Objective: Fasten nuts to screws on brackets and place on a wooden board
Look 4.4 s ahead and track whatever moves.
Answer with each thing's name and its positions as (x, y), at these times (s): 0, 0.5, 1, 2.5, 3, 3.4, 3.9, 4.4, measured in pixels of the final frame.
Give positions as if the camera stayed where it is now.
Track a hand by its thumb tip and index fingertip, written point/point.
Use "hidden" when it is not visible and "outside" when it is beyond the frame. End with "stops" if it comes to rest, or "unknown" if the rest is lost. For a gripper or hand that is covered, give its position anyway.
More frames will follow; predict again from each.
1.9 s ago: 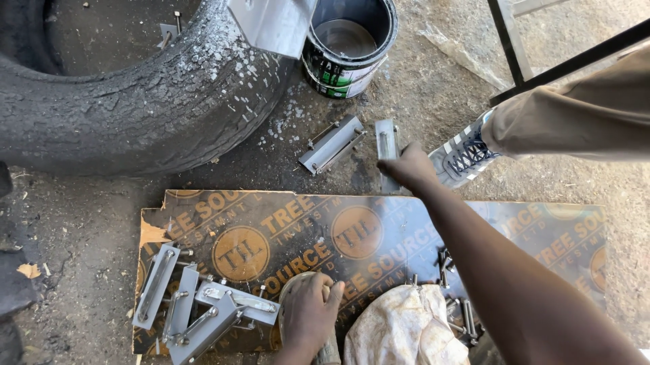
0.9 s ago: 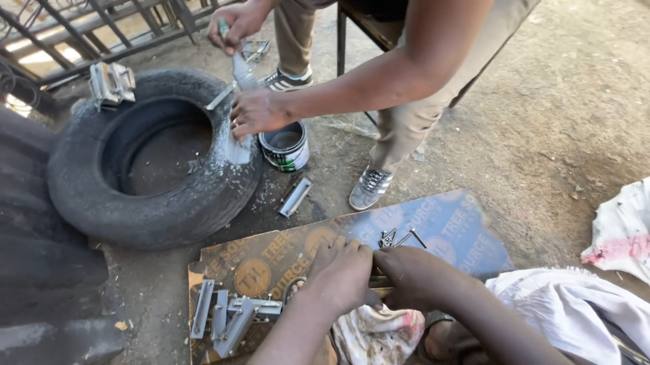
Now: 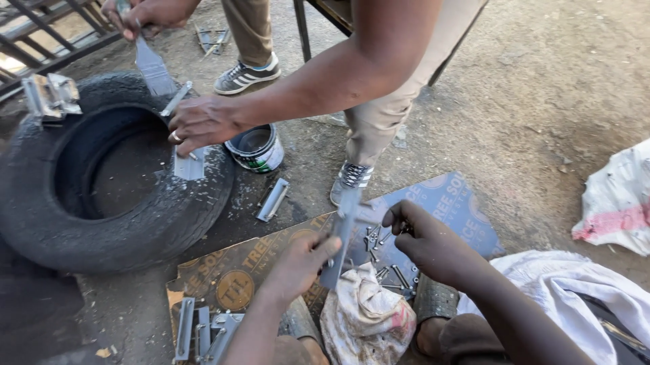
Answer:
grey metal bracket with screws: (341, 235) (296, 211) (307, 209) (301, 197) (308, 199) stops
small steel hex nut: hidden (356, 221) (351, 217) (344, 210) (345, 220) (348, 220) (352, 217) (353, 214)
left hand: (341, 240)/(345, 246) (278, 206)/(298, 215) (293, 205)/(313, 212) (290, 196)/(309, 207) (295, 196)/(310, 205) (298, 198)/(316, 212) (302, 198)/(318, 205) (302, 202)/(311, 206)
right hand: (406, 243)/(386, 227) (357, 221)/(351, 225) (348, 224)/(352, 221) (347, 221)/(355, 207) (349, 211)/(358, 239) (356, 201)/(362, 239) (342, 226)/(347, 214) (372, 211)/(370, 204)

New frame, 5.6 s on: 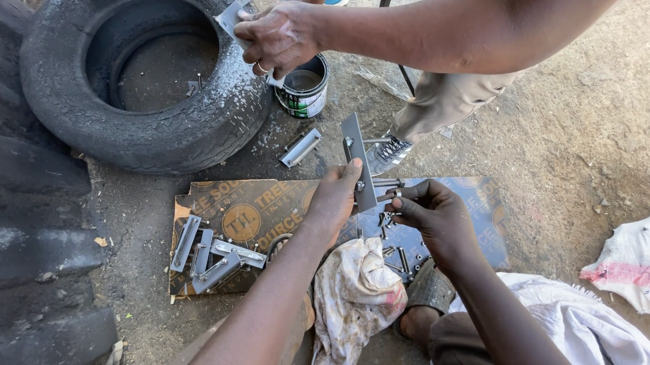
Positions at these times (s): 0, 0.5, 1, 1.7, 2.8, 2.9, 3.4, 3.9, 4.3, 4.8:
grey metal bracket with screws: (359, 163) (359, 163) (363, 162) (359, 158) (359, 158) (359, 158) (364, 156) (354, 152) (360, 154) (371, 156)
small steel hex nut: (400, 182) (399, 183) (402, 187) hidden (402, 173) (402, 172) (410, 174) (402, 158) (411, 161) (420, 172)
small steel hex nut: (397, 197) (394, 198) (396, 198) (396, 192) (400, 188) (399, 187) (405, 188) (399, 175) (404, 180) (413, 188)
left hand: (361, 159)/(364, 177) (361, 160)/(359, 173) (367, 162)/(360, 174) (359, 157)/(355, 172) (357, 157)/(356, 171) (358, 158)/(356, 170) (364, 155)/(362, 166) (355, 154)/(356, 163) (362, 157)/(367, 164) (378, 157)/(376, 164)
right hand: (393, 199)/(400, 200) (389, 200)/(392, 190) (397, 191)/(395, 210) (393, 193)/(398, 184) (398, 186)/(403, 182) (396, 190)/(402, 180) (422, 171)/(409, 203) (412, 180)/(398, 172) (406, 183)/(406, 190) (413, 179)/(417, 189)

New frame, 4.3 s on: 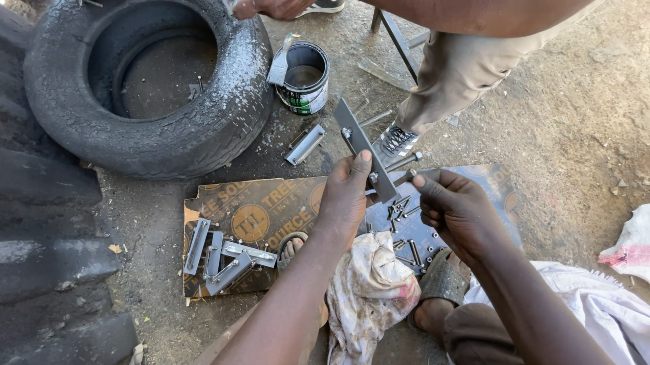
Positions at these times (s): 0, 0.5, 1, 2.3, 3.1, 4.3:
grey metal bracket with screws: (365, 150) (375, 152) (367, 154) (422, 224) (399, 267) outside
small steel hex nut: (417, 155) (427, 166) (399, 168) hidden (448, 316) outside
small steel hex nut: (411, 174) (421, 182) (416, 180) hidden (466, 333) hidden
small steel hex nut: hidden hidden hidden hidden (468, 177) outside
left hand: (367, 153)/(372, 160) (383, 153)/(382, 160) (389, 164)/(368, 149) (429, 225)/(410, 211) (392, 233)/(401, 279) outside
right hand: (414, 178)/(413, 185) (421, 174)/(425, 183) (466, 152)/(461, 169) (426, 233)/(435, 236) (468, 181)/(476, 179) outside

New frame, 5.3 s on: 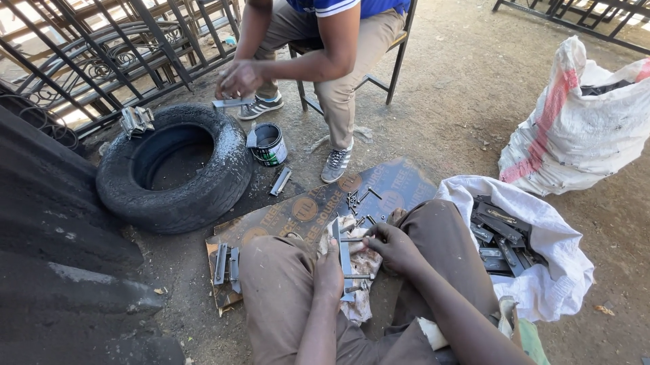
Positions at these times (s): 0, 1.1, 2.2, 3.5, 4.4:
small steel hex nut: (372, 277) (380, 287) (375, 281) (377, 288) (376, 289)
small steel hex nut: (366, 239) (384, 247) (373, 241) (376, 248) (376, 249)
left hand: (332, 239)/(341, 251) (350, 242)/(359, 262) (339, 240)/(353, 258) (346, 243)/(356, 273) (347, 243)/(355, 270)
right hand: (364, 241)/(367, 240) (379, 218)/(379, 238) (371, 229)/(374, 245) (369, 236)/(375, 231) (368, 239)/(372, 227)

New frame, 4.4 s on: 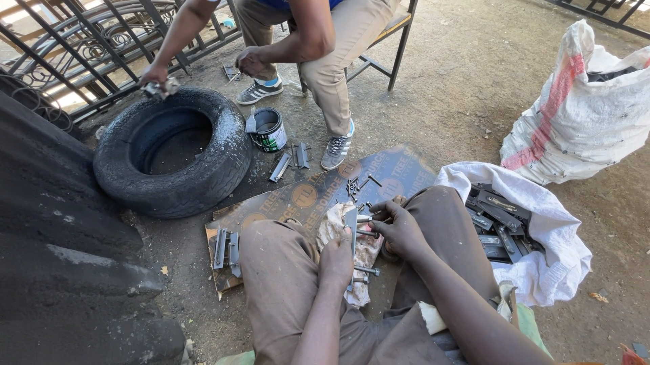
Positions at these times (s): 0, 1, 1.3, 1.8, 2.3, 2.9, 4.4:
right hand: (368, 223)/(372, 211) (367, 218)/(370, 208) (372, 223)/(370, 214) (369, 225)/(369, 217) (369, 224)/(369, 214) (367, 223)/(370, 214) (372, 209)/(375, 224)

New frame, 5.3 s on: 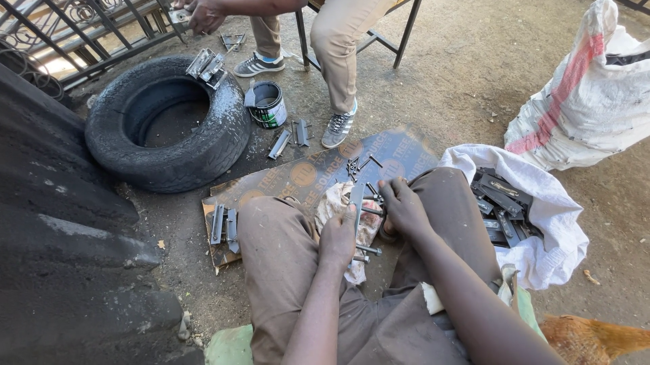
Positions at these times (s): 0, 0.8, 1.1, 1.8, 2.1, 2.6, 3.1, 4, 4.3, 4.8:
grey metal bracket with screws: (356, 220) (355, 221) (358, 222) (198, 149) (225, 186) (234, 201) (242, 184) hidden hidden hidden
small steel hex nut: (378, 252) (377, 251) (380, 253) (241, 165) (254, 211) hidden hidden hidden hidden hidden
small steel hex nut: (382, 213) (379, 212) (381, 213) (219, 137) hidden hidden hidden hidden hidden hidden
left hand: (356, 202)/(361, 226) (354, 202)/(359, 222) (354, 203)/(363, 219) (191, 145)/(213, 157) (228, 194)/(240, 213) (235, 214)/(225, 221) (288, 166)/(284, 170) (288, 152)/(274, 148) (287, 153)/(275, 147) (290, 152)/(272, 151)
right hand: (383, 181)/(385, 194) (372, 197)/(376, 199) (370, 195)/(378, 201) (359, 186)/(362, 196) (322, 192)/(327, 199) (365, 170)/(367, 174) (380, 183)/(377, 179) (377, 183)/(371, 187) stops

